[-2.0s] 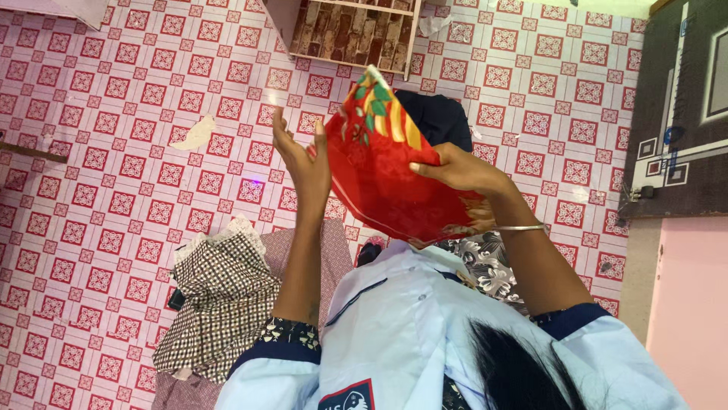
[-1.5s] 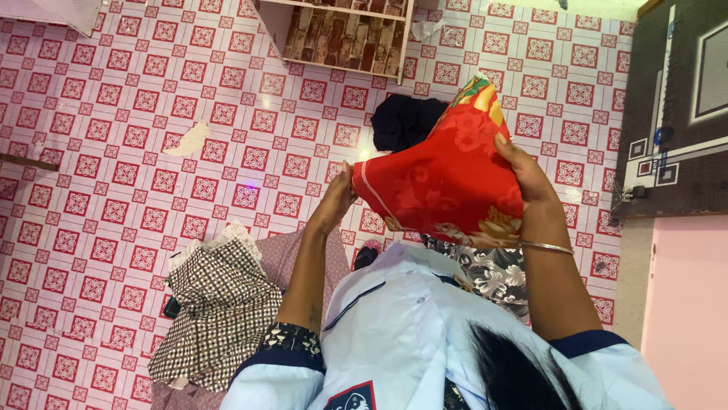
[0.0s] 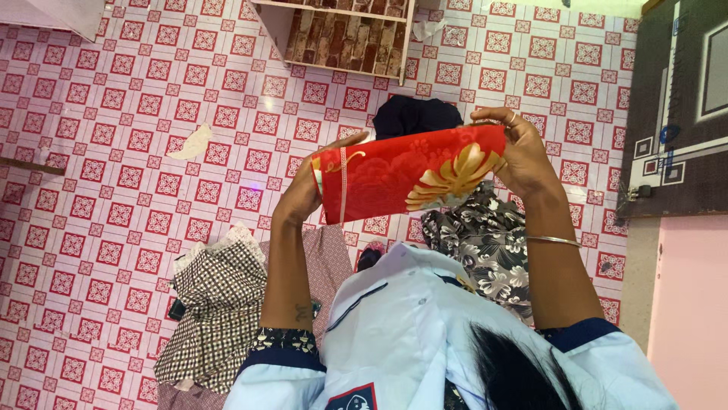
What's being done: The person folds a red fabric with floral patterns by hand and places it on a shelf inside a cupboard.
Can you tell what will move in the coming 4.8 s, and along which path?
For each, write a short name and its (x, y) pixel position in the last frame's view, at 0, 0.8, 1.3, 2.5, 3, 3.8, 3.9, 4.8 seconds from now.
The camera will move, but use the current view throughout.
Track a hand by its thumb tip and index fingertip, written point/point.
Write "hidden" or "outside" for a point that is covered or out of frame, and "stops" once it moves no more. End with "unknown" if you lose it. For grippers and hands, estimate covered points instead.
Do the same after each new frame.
red floral fabric: (409, 173) (400, 182) (417, 160) (400, 151) (398, 151) (406, 157) (413, 158) (390, 195)
left hand: (330, 154)/(344, 142) (290, 160)/(327, 165) (420, 194)/(411, 161) (396, 176)/(392, 153) (392, 175)/(388, 152) (395, 174)/(398, 150) (400, 183)/(408, 158) (369, 188)/(389, 180)
right hand: (481, 133)/(478, 120) (449, 176)/(437, 168) (423, 178)/(431, 149) (409, 183)/(408, 158) (408, 181)/(408, 155) (425, 192)/(427, 147) (407, 203)/(413, 150) (428, 187)/(423, 175)

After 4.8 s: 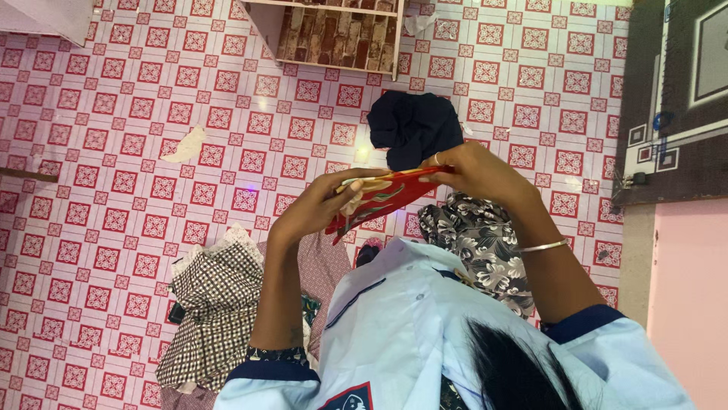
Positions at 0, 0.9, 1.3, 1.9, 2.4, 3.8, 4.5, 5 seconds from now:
red floral fabric: (387, 191) (401, 196) (404, 191) (383, 186) (407, 187) (406, 192) (412, 165) (407, 182)
left hand: (366, 185)/(385, 177) (419, 170)/(408, 144) (406, 166)/(396, 168) (383, 157)/(359, 155) (417, 179)/(396, 164) (378, 168)/(411, 156) (499, 213)/(474, 147) (452, 163)/(406, 124)
right hand: (425, 182)/(421, 170) (407, 179)/(412, 161) (407, 176)/(414, 159) (437, 199)/(435, 188) (422, 175)/(409, 158) (381, 153)/(383, 107) (464, 154)/(417, 137) (457, 169)/(417, 147)

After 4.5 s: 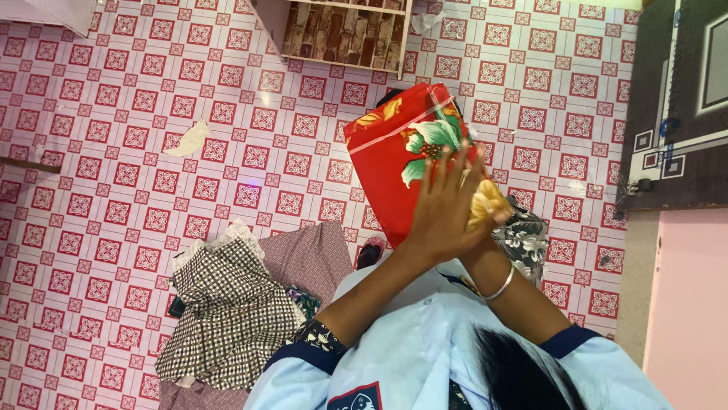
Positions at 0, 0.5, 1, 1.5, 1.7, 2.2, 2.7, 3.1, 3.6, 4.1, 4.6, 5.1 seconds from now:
red floral fabric: (419, 165) (415, 182) (431, 151) (414, 162) (403, 154) (439, 177) (457, 172) (443, 166) (424, 182) (476, 147) (403, 135) (337, 106)
left hand: (505, 214)/(481, 148) (459, 164)/(413, 124) (368, 146)/(374, 121) (350, 177)/(387, 143) (347, 226)/(350, 176) (447, 191)/(450, 144) (549, 249)/(554, 228) (408, 177)/(420, 150) (392, 186)/(412, 161) (527, 221)/(519, 166) (372, 165)/(364, 149) (323, 141)/(309, 125)
right hand: (471, 155)/(423, 138) (463, 170)/(423, 148) (473, 174)/(433, 136) (357, 189)/(372, 122) (332, 241)/(328, 174) (475, 165)/(446, 141) (504, 176)/(470, 151) (404, 231)/(398, 177) (462, 122)/(470, 93) (517, 156)/(474, 141) (465, 128)/(422, 128) (377, 120)/(383, 104)

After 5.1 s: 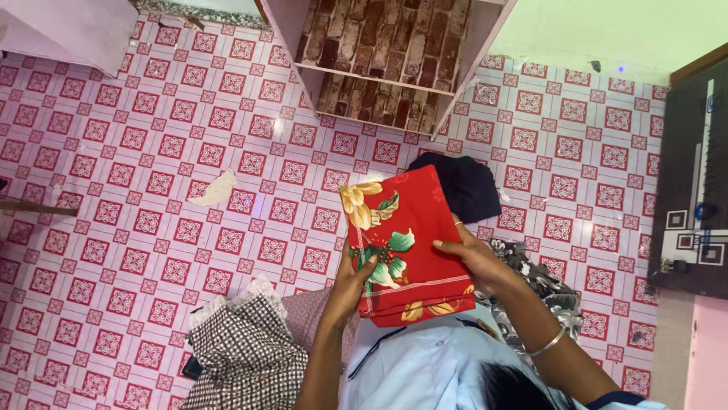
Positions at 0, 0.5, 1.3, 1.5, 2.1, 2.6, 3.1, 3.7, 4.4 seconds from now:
red floral fabric: (407, 245) (409, 180) outside outside outside outside stops
left hand: (376, 257)/(357, 230) (385, 211)/(369, 172) outside outside outside outside outside outside outside
right hand: (438, 241)/(439, 214) (445, 208)/(446, 171) (460, 6)/outside unknown

